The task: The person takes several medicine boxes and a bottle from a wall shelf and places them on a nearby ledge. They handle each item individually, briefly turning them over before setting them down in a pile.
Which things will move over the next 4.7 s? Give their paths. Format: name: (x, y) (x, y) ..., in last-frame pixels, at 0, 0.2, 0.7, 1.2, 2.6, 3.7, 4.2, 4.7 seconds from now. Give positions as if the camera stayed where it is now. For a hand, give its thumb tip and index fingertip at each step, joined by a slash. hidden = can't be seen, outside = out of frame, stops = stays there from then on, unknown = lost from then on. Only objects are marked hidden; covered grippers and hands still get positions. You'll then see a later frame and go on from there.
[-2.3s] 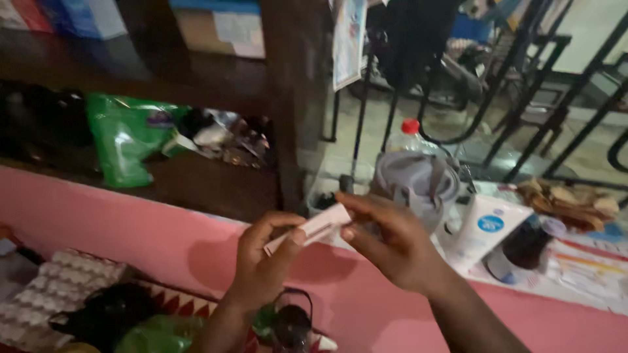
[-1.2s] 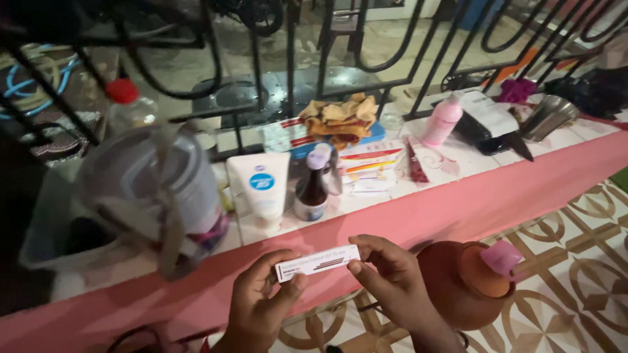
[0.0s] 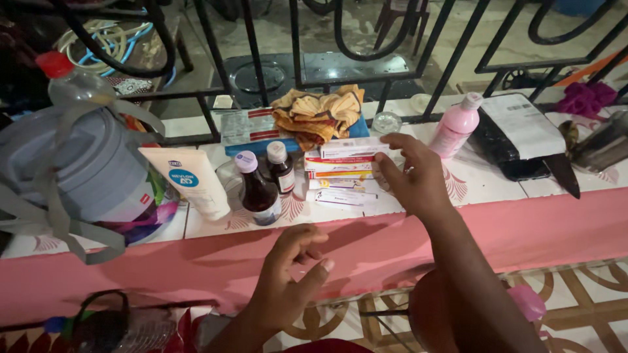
left hand: (329, 268)/(325, 238) (329, 270)/(326, 244) (327, 273)/(325, 249) (324, 275)/(324, 251) (291, 259)/(282, 234) outside unknown
right hand: (380, 159)/(384, 140) (373, 158)/(379, 139) (367, 160)/(373, 139) (366, 155)/(369, 132) (344, 197)/(357, 172) outside unknown

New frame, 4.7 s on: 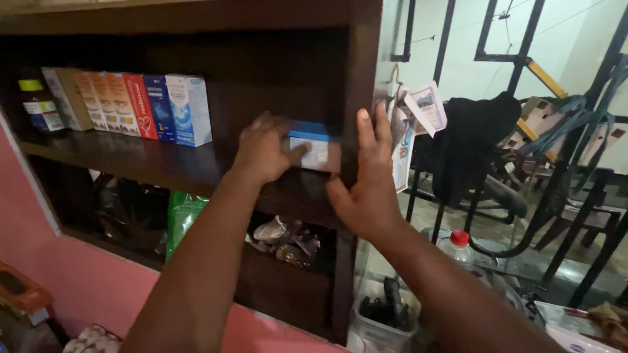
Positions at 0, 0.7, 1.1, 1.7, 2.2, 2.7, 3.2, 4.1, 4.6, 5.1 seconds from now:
clear plastic container with blue lid: (310, 146) (289, 153) (284, 153) (280, 149) (222, 153) (271, 239) outside outside outside outside
left hand: (308, 149)/(294, 125) (242, 111)/(231, 119) (239, 108)/(238, 122) (237, 113)/(238, 123) (128, 176)/(152, 166) (157, 252)/(184, 241) (336, 321)/(347, 291) outside outside outside
right hand: (338, 177)/(364, 112) (332, 172)/(358, 114) (328, 170)/(355, 115) (332, 176)/(353, 114) (334, 177)/(355, 115) (362, 235)/(374, 171) outside/(555, 307) outside outside outside

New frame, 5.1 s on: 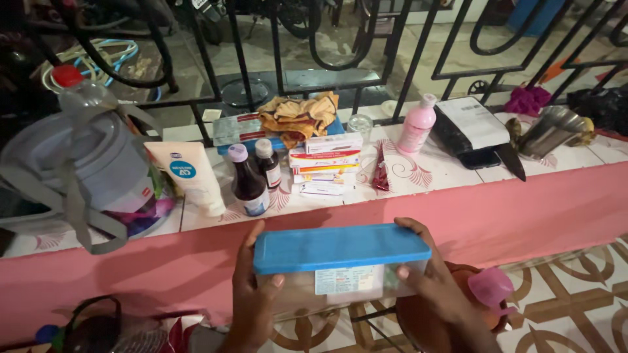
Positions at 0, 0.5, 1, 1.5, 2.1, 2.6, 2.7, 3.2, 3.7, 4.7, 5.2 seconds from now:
clear plastic container with blue lid: (341, 263) (380, 238) (439, 199) (426, 186) (415, 174) (398, 148) (397, 146) (398, 149) (398, 149) hidden hidden
left hand: (281, 277)/(263, 225) (307, 263)/(280, 216) (317, 274)/(309, 241) (311, 277)/(304, 249) (306, 283)/(300, 255) (298, 284)/(293, 259) (297, 285)/(292, 261) (301, 290)/(296, 269) (291, 291)/(282, 267) (42, 348)/(3, 320) outside
right hand: (402, 269)/(402, 224) (438, 247)/(448, 220) (463, 242)/(510, 219) (431, 230)/(479, 214) (409, 211)/(455, 200) (386, 181)/(426, 168) (383, 178)/(425, 166) (383, 194)/(425, 171) (370, 218)/(412, 200) (92, 321)/(53, 286) outside

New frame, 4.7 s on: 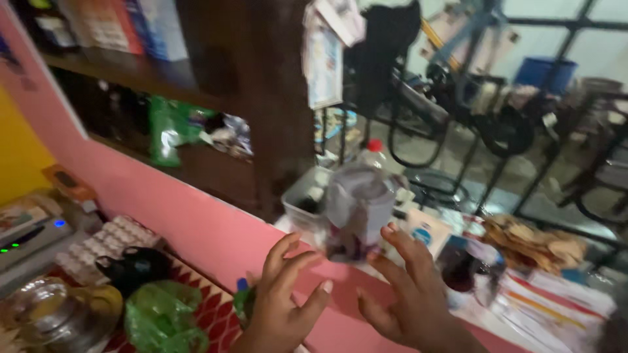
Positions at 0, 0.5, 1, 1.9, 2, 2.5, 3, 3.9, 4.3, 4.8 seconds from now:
left hand: (327, 287)/(319, 257) (256, 290)/(241, 264) outside/(171, 338) outside outside outside outside outside outside outside
right hand: (362, 289)/(373, 254) (300, 280)/(309, 245) (305, 313)/(306, 275) outside outside outside outside outside outside outside

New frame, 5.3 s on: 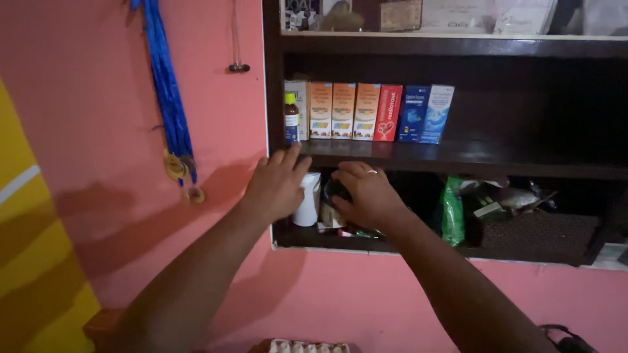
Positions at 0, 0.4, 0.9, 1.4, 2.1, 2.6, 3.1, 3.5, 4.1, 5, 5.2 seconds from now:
brown medicine bottle with yellow-green cap: (291, 119) (291, 119) (291, 119) (297, 119) (306, 121) (303, 134) (345, 246) (385, 290) (413, 338) outside outside
left hand: (297, 188)/(306, 154) (293, 154)/(306, 115) (293, 125)/(306, 95) (298, 118)/(304, 83) (309, 135)/(303, 103) (309, 132)/(292, 123) (351, 224)/(347, 223) (397, 311)/(373, 271) outside/(392, 317) outside outside
right hand: (337, 201)/(337, 175) (347, 180)/(354, 157) (341, 161)/(352, 155) (342, 161)/(352, 153) (342, 160)/(353, 154) (344, 166)/(356, 156) (353, 278)/(358, 242) (417, 303)/(384, 302) outside outside outside

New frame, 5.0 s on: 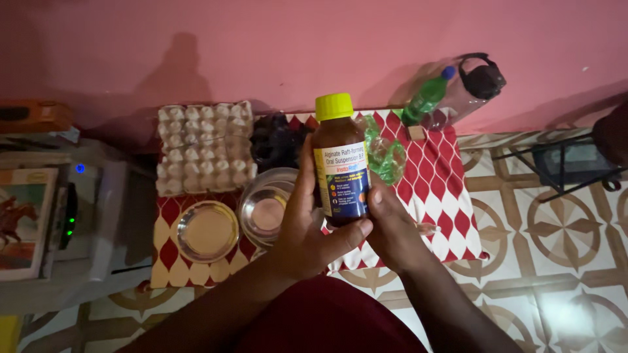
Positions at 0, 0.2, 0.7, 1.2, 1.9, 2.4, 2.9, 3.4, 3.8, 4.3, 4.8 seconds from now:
brown medicine bottle with yellow-green cap: (341, 162) (353, 162) (325, 172) (280, 223) (443, 330) outside outside outside outside outside outside
left hand: (363, 226)/(317, 134) (374, 231)/(330, 133) (336, 253)/(301, 141) (263, 313)/(257, 186) outside/(436, 292) outside outside outside outside outside outside
right hand: (380, 188)/(341, 167) (391, 194)/(349, 170) (362, 209)/(331, 178) (317, 255)/(287, 226) outside/(424, 318) outside outside outside outside outside outside

